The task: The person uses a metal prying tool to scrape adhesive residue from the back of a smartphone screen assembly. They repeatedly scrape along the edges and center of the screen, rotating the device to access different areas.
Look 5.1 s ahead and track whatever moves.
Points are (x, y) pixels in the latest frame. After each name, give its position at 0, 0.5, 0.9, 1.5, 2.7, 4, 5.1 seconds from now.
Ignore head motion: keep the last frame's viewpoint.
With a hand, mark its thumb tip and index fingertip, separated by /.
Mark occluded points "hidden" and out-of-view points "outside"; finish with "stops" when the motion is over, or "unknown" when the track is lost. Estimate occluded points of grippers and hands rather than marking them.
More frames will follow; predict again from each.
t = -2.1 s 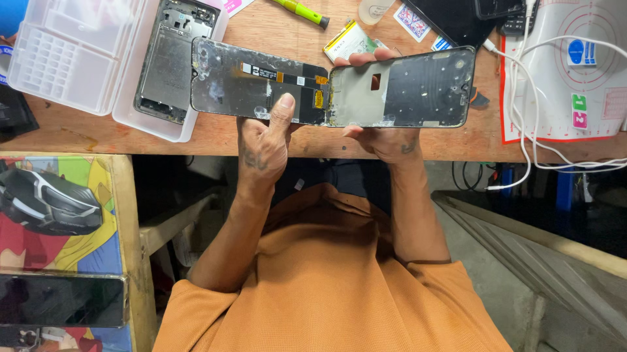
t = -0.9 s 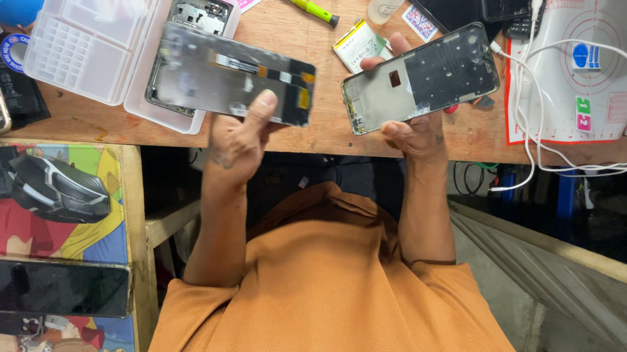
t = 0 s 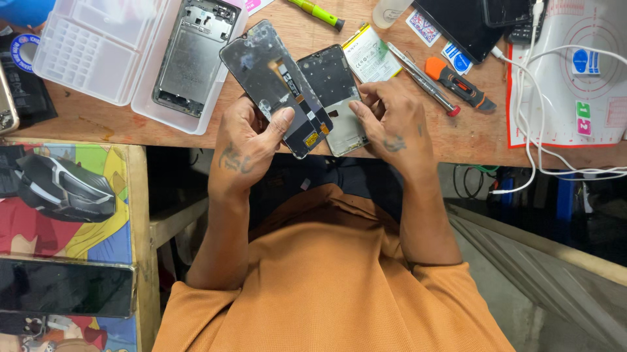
phone display panel with flex cable: (276, 88) (361, 139) (422, 188) (450, 160) (447, 179) hidden hidden
black and silver phone midframe: (336, 98) (358, 105) (358, 105) (358, 105) (358, 105) (363, 81) (306, 51)
metal tweezers: (413, 67) (413, 67) (413, 67) (413, 67) (413, 67) (413, 67) (412, 40)
left hand: (290, 109)/(291, 109) (367, 163)/(365, 149) (395, 181)/(393, 167) (412, 182)/(411, 170) (423, 172)/(423, 157) (326, 81)/(312, 57) (314, 70)/(305, 56)
right hand: (353, 103)/(361, 86) (390, 171)/(386, 157) (444, 202)/(439, 192) (456, 174)/(457, 168) (454, 192)/(455, 191) (375, 124)/(377, 106) (418, 65)/(426, 62)

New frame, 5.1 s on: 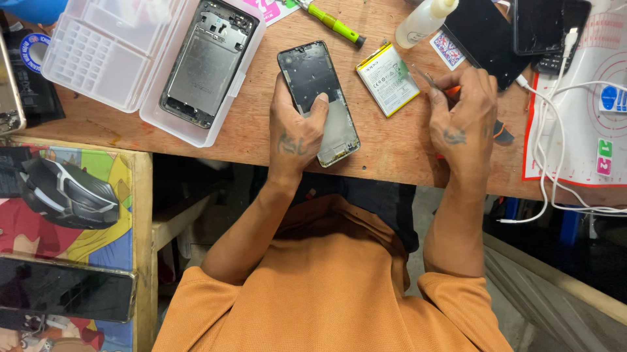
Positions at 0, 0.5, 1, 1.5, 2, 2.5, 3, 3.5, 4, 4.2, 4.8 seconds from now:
black and silver phone midframe: (318, 101) (315, 104) (316, 107) (323, 109) (329, 102) (331, 100) (327, 101) (327, 101) (324, 101) stops
metal tweezers: (434, 85) (383, 149) (365, 163) (370, 164) (371, 163) (370, 159) (370, 165) (366, 156) (368, 159) stops
left hand: (325, 93)/(316, 76) (324, 100)/(272, 51) (327, 113)/(271, 63) (333, 112)/(274, 60) stops
right hand: (435, 91)/(443, 90) (365, 142)/(384, 138) (357, 157)/(372, 163) (362, 154)/(375, 164) stops

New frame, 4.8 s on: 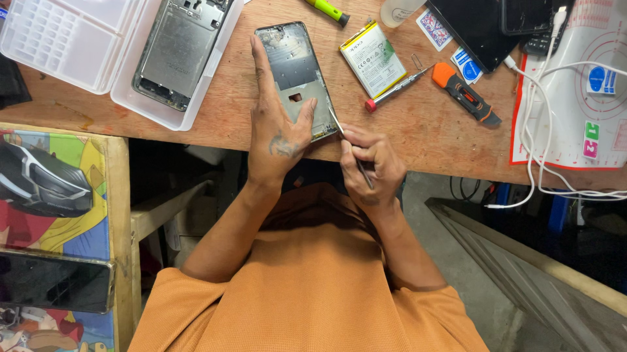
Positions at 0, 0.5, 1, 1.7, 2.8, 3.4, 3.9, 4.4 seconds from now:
left hand: (314, 101)/(249, 38) (314, 103)/(250, 39) (314, 104)/(251, 41) (314, 101)/(289, 48) stops
right hand: (345, 140)/(358, 154) (346, 139)/(359, 154) (344, 139)/(358, 153) (349, 144)/(361, 158) (350, 143)/(363, 157) (350, 139)/(361, 155) (349, 143)/(362, 159) (340, 129)/(353, 140)

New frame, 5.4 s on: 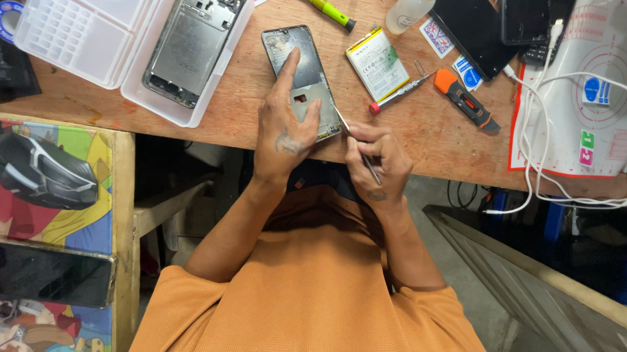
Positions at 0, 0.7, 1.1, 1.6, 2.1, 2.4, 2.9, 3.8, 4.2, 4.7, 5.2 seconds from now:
black and silver phone midframe: (301, 84) (301, 82) (302, 85) (301, 84) (302, 84) (301, 84) (316, 76) (320, 67) (320, 67) (313, 64) (314, 67)
metal tweezers: (358, 146) (352, 137) (356, 150) (355, 149) (351, 146) (350, 140) (352, 150) (350, 148) (348, 141) (345, 140) (348, 149)
left hand: (317, 101)/(292, 49) (317, 99)/(293, 46) (317, 101)/(294, 48) (318, 100)/(293, 47) (316, 102)/(293, 50) (317, 102)/(292, 47) (336, 116)/(312, 71) (334, 107)/(313, 69) (333, 107)/(315, 73) (330, 105)/(303, 70) (329, 107)/(304, 72)
right hand: (351, 135)/(364, 147) (344, 130)/(359, 143) (348, 141)/(361, 155) (348, 140)/(361, 154) (345, 139)/(356, 150) (342, 133)/(354, 144) (344, 142)/(351, 132) (344, 137)/(351, 140) stops

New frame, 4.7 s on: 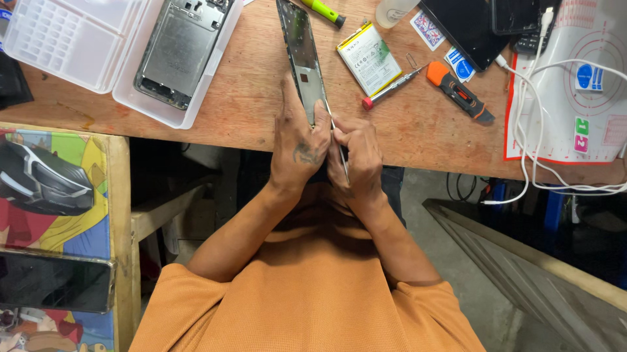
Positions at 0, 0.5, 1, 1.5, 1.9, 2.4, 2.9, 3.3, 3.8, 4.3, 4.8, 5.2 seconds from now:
metal tweezers: (337, 139) (341, 147) (346, 143) (345, 137) (346, 146) (346, 145) (342, 127) (339, 129) (342, 128) (349, 122) stops
left hand: (321, 104)/(293, 71) (320, 107)/(295, 73) (321, 106)/(293, 70) (321, 106)/(298, 75) (321, 106)/(299, 74) (321, 101)/(289, 65) (321, 104)/(297, 70) (318, 103)/(286, 67) (319, 104)/(294, 66) (320, 102)/(295, 66) (314, 104)/(294, 72) (312, 102)/(279, 71)
right hand: (333, 134)/(340, 137) (333, 135)/(340, 138) (341, 135)/(348, 137) (338, 126)/(346, 128) (337, 132)/(346, 135) (339, 137)/(349, 140) (334, 118)/(343, 121) (333, 121)/(343, 123) (336, 121)/(344, 122) (341, 116)/(349, 114) stops

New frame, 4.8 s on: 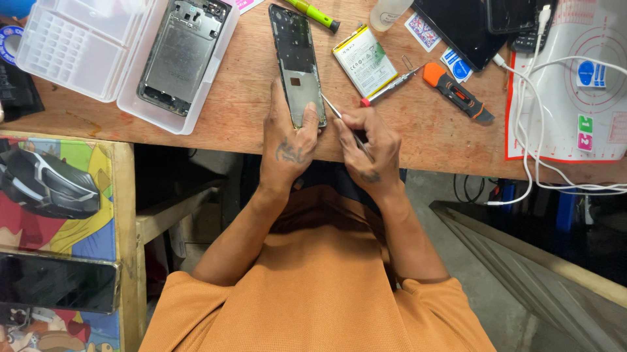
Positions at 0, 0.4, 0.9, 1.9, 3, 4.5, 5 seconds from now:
black and silver phone midframe: (297, 67) (295, 67) (295, 70) (294, 71) (296, 83) (300, 81) (296, 79)
metal tweezers: (347, 127) (345, 125) (340, 133) (337, 123) (352, 101) (336, 97) (357, 105)
left hand: (311, 106)/(291, 75) (309, 104)/(277, 74) (313, 99)/(276, 64) (311, 106)/(278, 70) (307, 123)/(293, 91) (312, 126)/(289, 86) (311, 122)/(286, 84)
right hand: (339, 121)/(347, 117) (340, 120)/(346, 118) (334, 126)/(343, 126) (332, 118)/(340, 116) (320, 110)/(335, 90) (323, 92)/(333, 89) (335, 95)/(349, 94)

